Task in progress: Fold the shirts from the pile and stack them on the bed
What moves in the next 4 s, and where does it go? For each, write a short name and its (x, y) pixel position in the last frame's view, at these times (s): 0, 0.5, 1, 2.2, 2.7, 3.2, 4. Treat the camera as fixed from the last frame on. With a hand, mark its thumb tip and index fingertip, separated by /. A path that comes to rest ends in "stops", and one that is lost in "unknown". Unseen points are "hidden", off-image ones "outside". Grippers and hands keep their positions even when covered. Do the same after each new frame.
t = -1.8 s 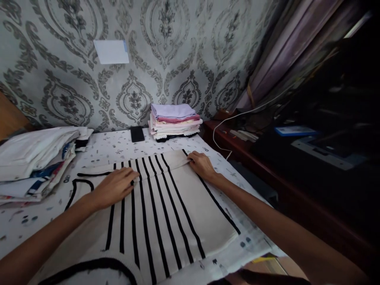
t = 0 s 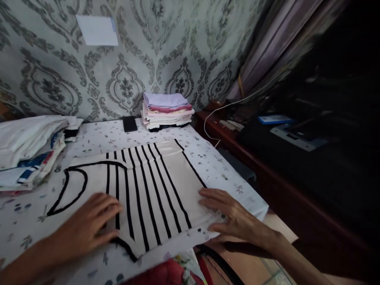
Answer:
white tank top with black stripes: (137, 194) (135, 192) (139, 174) stops
left hand: (116, 227)/(124, 211) (133, 223)/(140, 225) (137, 177)/(133, 175) (88, 219)/(81, 210) (61, 209)/(62, 205) (63, 202)/(63, 201) (100, 212)/(104, 188)
right hand: (208, 227)/(199, 203) (214, 200)/(207, 199) (191, 166)/(191, 159) (186, 160)/(186, 153) (186, 159)/(188, 152) (191, 165)/(192, 157) (187, 167)/(191, 161)

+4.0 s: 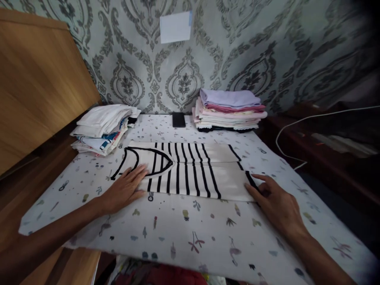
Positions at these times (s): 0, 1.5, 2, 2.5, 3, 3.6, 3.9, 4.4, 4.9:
left hand: (145, 191)/(151, 172) (174, 170)/(174, 163) (167, 155)/(172, 155) (174, 160)/(174, 162) (173, 157)/(171, 162) (191, 172)/(185, 154) (191, 171)/(186, 155) (172, 155)/(168, 143) (181, 150)/(182, 144)
right hand: (245, 182)/(250, 176) (217, 178)/(208, 169) (175, 183)/(170, 181) (226, 173)/(219, 168) (240, 173)/(240, 167) (234, 166)/(234, 156) (242, 164)/(244, 166) (229, 160)/(232, 153) (230, 158)/(240, 159)

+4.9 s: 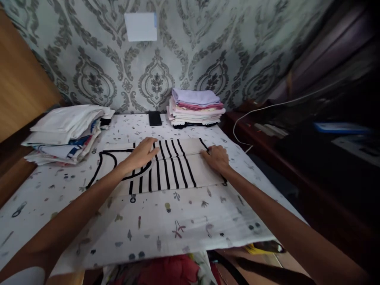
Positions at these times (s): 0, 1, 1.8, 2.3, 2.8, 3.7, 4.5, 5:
white tank top with black stripes: (159, 165) (154, 162) (157, 167) (157, 165) (174, 163) (176, 164) stops
left hand: (159, 148)/(159, 142) (195, 153)/(199, 152) (110, 145)/(104, 149) (110, 142)/(106, 141) (159, 135)/(156, 130) (161, 141)/(162, 141) (165, 146)/(165, 140) (165, 175)/(159, 159)
right hand: (202, 150)/(209, 150) (212, 152)/(209, 148) (90, 201)/(95, 191) (105, 181)/(102, 183) (161, 179)/(166, 175) (166, 175)/(170, 178) (168, 180)/(173, 180) (148, 150)/(150, 142)

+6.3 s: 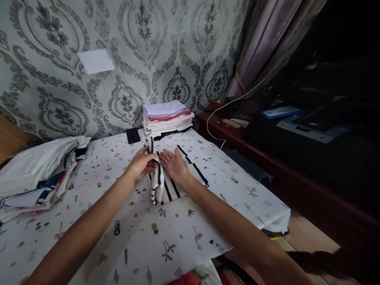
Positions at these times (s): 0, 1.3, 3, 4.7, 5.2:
white tank top with black stripes: (166, 179) (178, 165) (166, 164) (163, 106) (163, 106)
plain white T-shirt: (33, 161) (33, 161) (33, 161) (33, 161) (41, 159)
left hand: (158, 155)/(155, 148) (194, 181)/(189, 168) (144, 157)/(146, 159) (100, 145)/(100, 137) (38, 161)/(36, 161)
right hand: (176, 148)/(160, 149) (187, 153)/(184, 143) unknown

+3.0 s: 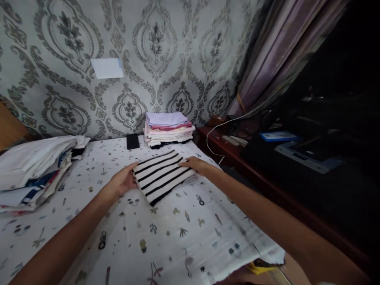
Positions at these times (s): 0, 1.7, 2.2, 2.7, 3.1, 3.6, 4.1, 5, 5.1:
white tank top with black stripes: (161, 175) (166, 117) stops
plain white T-shirt: (33, 156) (33, 156) (32, 156) (13, 144) (131, 190) (179, 211) (152, 148) (143, 194) (147, 192)
left hand: (140, 166)/(143, 168) (98, 149)/(98, 140) (30, 157)/(28, 158) (26, 116)/(36, 115) (142, 251)/(155, 247) unknown

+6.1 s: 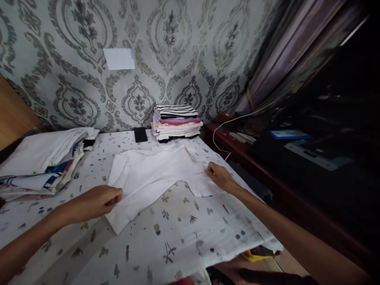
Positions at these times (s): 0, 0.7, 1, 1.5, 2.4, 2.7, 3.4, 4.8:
plain white T-shirt: (157, 174) (160, 207) (157, 201) (150, 190) (154, 185) (153, 186) stops
left hand: (111, 204)/(110, 207) (118, 175)/(117, 173) (100, 162)/(102, 161) (103, 153)/(104, 149) (100, 199)/(81, 210) unknown
right hand: (208, 172)/(210, 174) (176, 149)/(177, 148) (174, 143)/(178, 142) (177, 142)/(177, 137) unknown

